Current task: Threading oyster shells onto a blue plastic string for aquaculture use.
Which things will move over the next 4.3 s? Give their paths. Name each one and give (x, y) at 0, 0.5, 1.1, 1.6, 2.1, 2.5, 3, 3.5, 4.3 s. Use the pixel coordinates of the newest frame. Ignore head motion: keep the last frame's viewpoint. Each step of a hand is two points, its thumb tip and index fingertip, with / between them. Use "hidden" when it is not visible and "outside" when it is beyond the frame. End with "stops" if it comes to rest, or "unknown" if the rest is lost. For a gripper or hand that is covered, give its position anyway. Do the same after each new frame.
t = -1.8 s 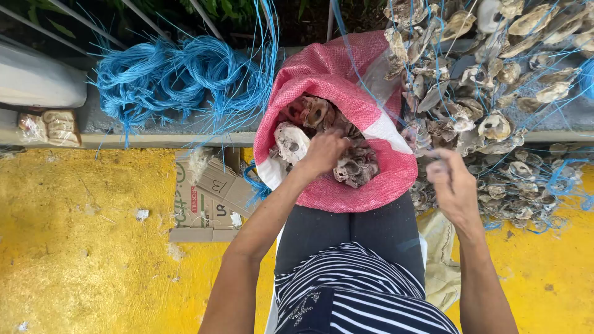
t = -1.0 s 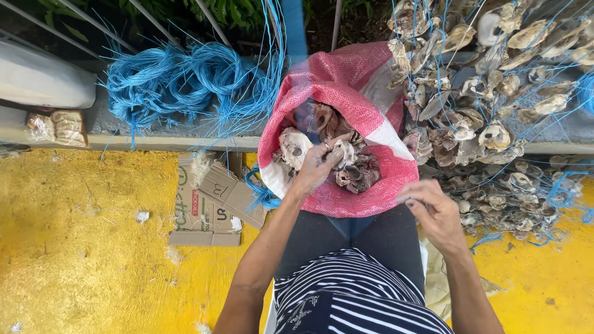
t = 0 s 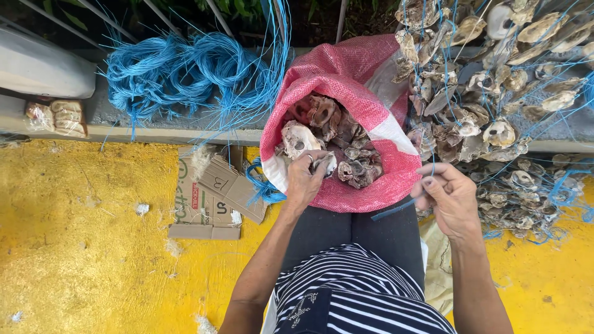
blue plastic string: (432, 167) (435, 102) (426, 105) (416, 102) (374, 107) (380, 67) (351, 32) outside outside
small white oyster shell: (325, 163) (339, 166) (342, 166) (343, 173) (357, 207) (335, 191) (346, 153) outside outside
left hand: (326, 161)/(326, 154) (338, 163)/(336, 157) (342, 163)/(338, 153) (344, 170)/(345, 161) (358, 198)/(362, 195) (336, 178)/(347, 169) (355, 132)/(365, 127) outside unknown
right hand: (425, 178)/(418, 172) (400, 174)/(396, 170) (391, 176)/(386, 171) (380, 186)/(375, 180) (373, 190)/(363, 174) (364, 193)/(357, 186) (395, 157)/(385, 129) (416, 91)/(410, 73) outside

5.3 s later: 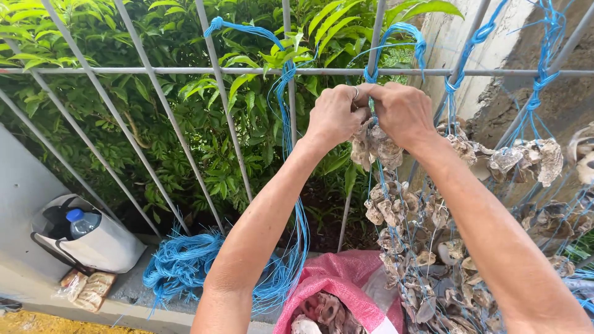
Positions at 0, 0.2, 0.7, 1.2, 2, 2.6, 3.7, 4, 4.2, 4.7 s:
blue plastic string: (369, 104) (361, 92) (362, 96) (362, 91) (369, 101) (370, 198) (376, 254) (403, 291) (405, 304) (415, 316)
left hand: (366, 112)/(365, 108) (360, 106)/(350, 92) (358, 100)/(359, 108) (353, 100)/(362, 102) (360, 108)/(352, 107) (358, 108)/(359, 100) unknown
right hand: (376, 92)/(362, 83) (377, 99)/(362, 96) (369, 106)/(370, 96) (368, 94)/(360, 95) (383, 103)/(376, 109) (389, 293)/(373, 287) outside outside outside outside

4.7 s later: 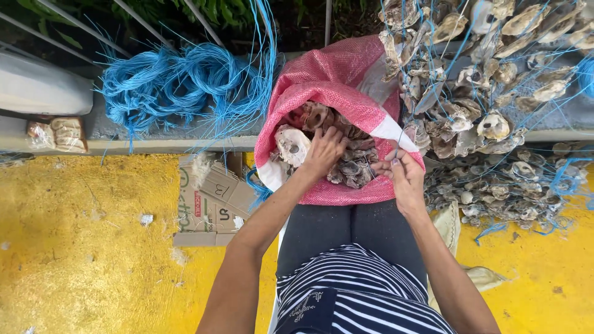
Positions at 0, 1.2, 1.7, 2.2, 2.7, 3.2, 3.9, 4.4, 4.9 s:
blue plastic string: (408, 116) (389, 127) (401, 125) (462, 155) (459, 149) (463, 147) (467, 150) (548, 79) outside
round grey-white oyster shell: hidden hidden hidden (330, 145) (335, 146) (339, 144) (343, 147) (344, 176) (332, 93)
left hand: (331, 155)/(340, 140) (337, 172)/(352, 162) (324, 153)/(328, 146) (335, 150)/(324, 130) (334, 147)/(330, 131) (338, 151)/(330, 132) (341, 156)/(332, 141) (348, 174)/(348, 166) (337, 70)/(355, 61)
right hand: (394, 159)/(387, 158) (375, 177)/(367, 173) (380, 177)/(370, 173) (414, 171)/(407, 168) (409, 167)/(403, 164) (415, 164)/(407, 162) (417, 164)/(411, 161) (370, 167)/(364, 151) (360, 147)/(355, 142)

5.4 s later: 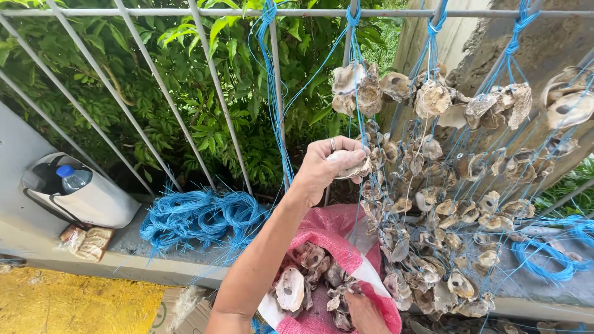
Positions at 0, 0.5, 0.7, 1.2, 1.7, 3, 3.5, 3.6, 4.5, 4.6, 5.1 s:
blue plastic string: (360, 125) (356, 123) (352, 120) (360, 109) (362, 124) (365, 206) (362, 212) (363, 213) (363, 217) stops
round grey-white oyster shell: (350, 164) (345, 165) (341, 165) (350, 157) (345, 159) (368, 164) (369, 166) (371, 165) (360, 165) stops
left hand: (361, 154)/(364, 152) (355, 155)/(357, 150) (350, 154)/(352, 150) (348, 150)/(351, 140) (358, 147)/(359, 145) (364, 155)/(365, 139) (364, 158)/(370, 145) (363, 157)/(371, 144) (369, 160)/(367, 149) (369, 159)/(368, 149) (368, 155)/(370, 149)
right hand: (352, 305)/(349, 298) (354, 211)/(336, 201) (390, 156)/(378, 146) (368, 132)/(354, 121) (366, 136)/(360, 133) (360, 296)/(347, 279) (357, 296)/(349, 296) (357, 296)/(350, 297) (363, 304)/(354, 304) (361, 305)/(353, 305) (360, 308)/(352, 306)

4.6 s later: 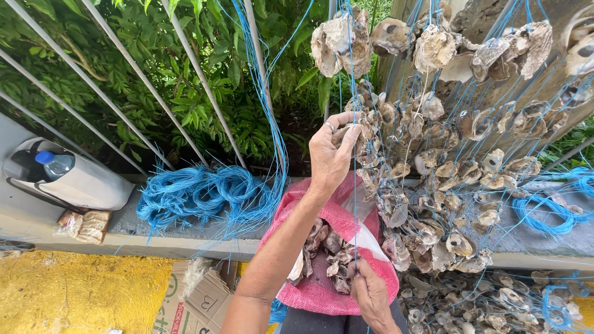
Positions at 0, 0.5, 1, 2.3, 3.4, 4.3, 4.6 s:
blue plastic string: (355, 190) (355, 191) (360, 163) (362, 209) (372, 240) stops
pink woven sack: (334, 247) (334, 247) (334, 247) (334, 247) (328, 230) stops
left hand: (358, 128)/(357, 116) (357, 123)/(359, 115) (353, 119)/(358, 111) (328, 242)/(330, 239) (328, 248)/(333, 245) (324, 257)/(334, 249) (332, 249)/(349, 235)
right hand: (357, 275)/(349, 276) (356, 278)/(348, 277) (364, 187)/(354, 174) (356, 258)/(347, 258) (370, 247)/(365, 246) stops

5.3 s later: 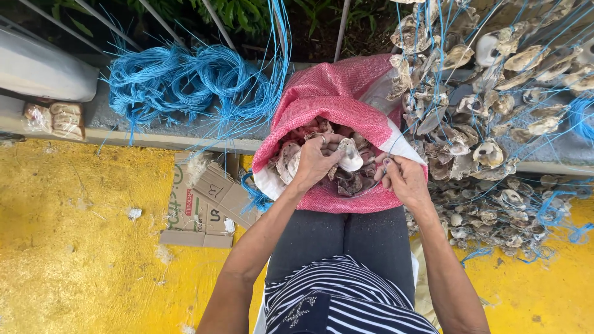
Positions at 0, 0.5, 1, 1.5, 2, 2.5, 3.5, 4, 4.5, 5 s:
blue plastic string: (394, 144) (476, 143) (511, 155) (502, 146) (475, 124) (408, 62) (381, 56) (390, 51) (397, 59) (403, 68)
oblong white oyster shell: (349, 155) (335, 163) (333, 161) (337, 161) (348, 188) (333, 174) (365, 137) (368, 138) (365, 135) (369, 123)
left hand: (345, 152)/(345, 139) (333, 156)/(333, 147) (331, 155)/(329, 145) (335, 155)/(334, 145) (350, 176)/(353, 173) (342, 160)/(353, 153) (374, 108)/(378, 112) (377, 108)/(383, 103) (375, 104)/(379, 101) (384, 94)/(380, 89)
right hand: (387, 162)/(377, 162) (412, 169)/(398, 173) (438, 184)/(424, 182) (428, 179)/(415, 177) (376, 175)/(369, 167) (361, 170)/(355, 164) (374, 148)/(358, 140) (413, 81)/(405, 52) (399, 92)/(414, 72) (407, 100)/(411, 93)

